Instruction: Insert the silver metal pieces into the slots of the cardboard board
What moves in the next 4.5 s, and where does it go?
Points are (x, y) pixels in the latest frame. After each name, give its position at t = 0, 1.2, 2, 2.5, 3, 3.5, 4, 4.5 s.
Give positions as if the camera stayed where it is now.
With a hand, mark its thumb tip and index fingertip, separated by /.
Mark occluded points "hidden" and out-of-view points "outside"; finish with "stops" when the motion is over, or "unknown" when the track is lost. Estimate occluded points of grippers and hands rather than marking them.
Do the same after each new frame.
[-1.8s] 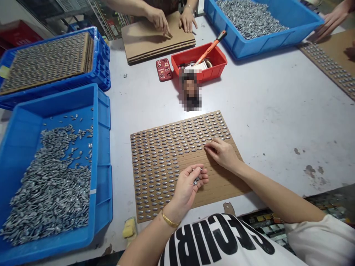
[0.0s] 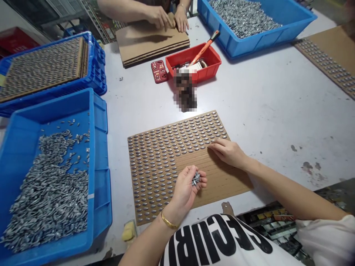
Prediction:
handful of silver metal pieces: (196, 179) (195, 175) (199, 180) (199, 178) (204, 180) (201, 181) (203, 179) (200, 179)
left hand: (197, 166)/(198, 171) (209, 173)/(205, 171) (204, 173)/(202, 171) (204, 171)/(200, 170) (208, 167)/(209, 171) (204, 173)/(206, 169) (207, 171)/(210, 168) (211, 174)/(207, 173)
right hand: (214, 148)/(209, 148) (208, 172)/(206, 173) (220, 145)/(214, 146) (216, 155)/(210, 151) (217, 173)/(209, 173) (228, 145)/(223, 145) (225, 143)/(220, 144) (222, 153)/(217, 149)

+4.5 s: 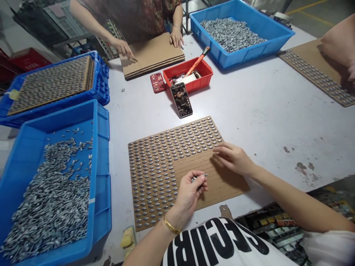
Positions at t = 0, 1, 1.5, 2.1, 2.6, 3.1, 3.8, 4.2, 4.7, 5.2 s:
handful of silver metal pieces: (196, 181) (196, 183) (194, 180) (201, 184) (203, 184) (197, 183) (178, 187) (171, 188) (169, 188) (167, 191)
small silver metal piece: (205, 175) (219, 160) (219, 161) (222, 161) (222, 143) (220, 143) hidden hidden hidden hidden
small silver metal piece: hidden hidden hidden hidden hidden (205, 179) (188, 183) (181, 185) (178, 187) (175, 166)
left hand: (206, 176)/(203, 175) (196, 170)/(201, 172) (195, 171)/(200, 174) (204, 175)/(207, 175) (206, 175)/(207, 175) (205, 179)/(205, 176) (189, 184)/(186, 181) (180, 184)/(180, 182) (175, 185)/(176, 181) (167, 183)/(170, 178)
right hand: (217, 156)/(212, 153) (222, 161)/(219, 161) (227, 165)/(220, 164) (228, 161)/(222, 162) (225, 144)/(221, 143) (223, 143)/(222, 144) (206, 169)/(204, 165) (183, 186)/(182, 185) (182, 187)/(181, 189) (178, 166)/(177, 169)

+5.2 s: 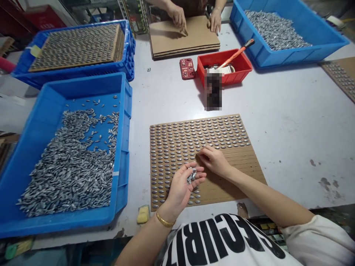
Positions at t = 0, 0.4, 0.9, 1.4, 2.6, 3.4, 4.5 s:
handful of silver metal pieces: (191, 176) (190, 175) (190, 172) (195, 172) (198, 171) (204, 174) (212, 173)
left hand: (193, 168)/(195, 165) (191, 167)/(195, 163) (200, 167)/(199, 164) (205, 168)/(203, 166) (209, 166)/(208, 167) (209, 164)/(209, 165) (218, 165)/(220, 164)
right hand: (201, 156)/(199, 158) (200, 155)/(199, 157) (204, 164)/(201, 164) (212, 168)/(210, 168) (215, 171)/(209, 170) (216, 153)/(212, 155) (222, 168)/(216, 167)

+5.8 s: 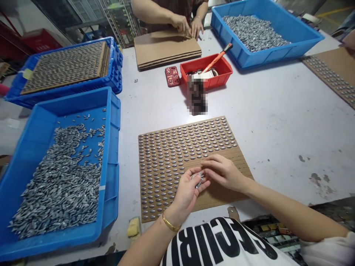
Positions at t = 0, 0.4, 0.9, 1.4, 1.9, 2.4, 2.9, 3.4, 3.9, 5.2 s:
handful of silver metal pieces: (199, 180) (197, 179) (199, 183) (193, 178) (198, 184) (201, 186) (200, 183) (206, 181) (202, 176) (207, 183)
left hand: (203, 174)/(201, 170) (205, 174)/(205, 173) (202, 174)/(204, 171) (193, 169)/(197, 172) (202, 175)/(202, 172) (204, 173)/(203, 175) (202, 172)/(204, 170) (212, 173)/(212, 170) (206, 168)/(208, 164) (215, 177)/(214, 173)
right hand: (208, 170)/(201, 164) (210, 174)/(204, 174) (218, 170)/(212, 169) (222, 159)/(218, 158) (215, 156)/(211, 156) (214, 155)/(212, 157) (214, 164)/(209, 160) (213, 174)/(214, 176) (229, 160)/(225, 159) (222, 155)/(218, 153)

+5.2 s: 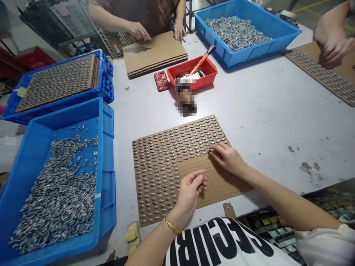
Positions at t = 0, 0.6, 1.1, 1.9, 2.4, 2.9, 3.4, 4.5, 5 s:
handful of silver metal pieces: (199, 183) (197, 178) (202, 185) (200, 181) (202, 179) (205, 182) (203, 181) (198, 178) (208, 178)
small silver metal piece: hidden hidden hidden hidden hidden hidden hidden (209, 172) (223, 159)
left hand: (205, 175)/(205, 172) (199, 169)/(202, 168) (203, 171)/(203, 176) (205, 169)/(204, 172) (203, 168)/(206, 170) (208, 172)/(208, 167) (206, 173)/(205, 171) (209, 172)/(206, 172) (215, 169)/(213, 167)
right hand: (212, 154)/(209, 152) (217, 167)/(214, 168) (221, 150)/(216, 153) (208, 174)/(205, 173) (210, 171)/(206, 172) (219, 167)/(214, 165) (224, 147)/(222, 148) (230, 151)/(226, 150) (228, 160)/(224, 159)

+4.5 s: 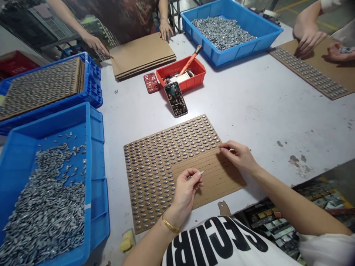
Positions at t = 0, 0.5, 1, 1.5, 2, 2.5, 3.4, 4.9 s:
handful of silver metal pieces: (191, 180) (201, 179) (200, 181) (191, 184) (180, 191) (170, 185) (168, 192) (167, 194)
small silver metal piece: (201, 173) (215, 159) (219, 142) (217, 139) hidden hidden hidden hidden
left hand: (201, 173)/(198, 173) (208, 170)/(205, 168) (205, 177)/(203, 171) (195, 181)/(193, 173) (182, 177)/(184, 178) (178, 177)/(179, 177) (177, 186)/(178, 185) (163, 187)/(167, 181)
right hand: (222, 150)/(218, 150) (220, 159)/(216, 159) (221, 144)/(219, 145) (220, 136)/(217, 135) (183, 111)/(177, 107) (183, 130)/(177, 124) (184, 190)/(179, 190) (177, 171)/(173, 171)

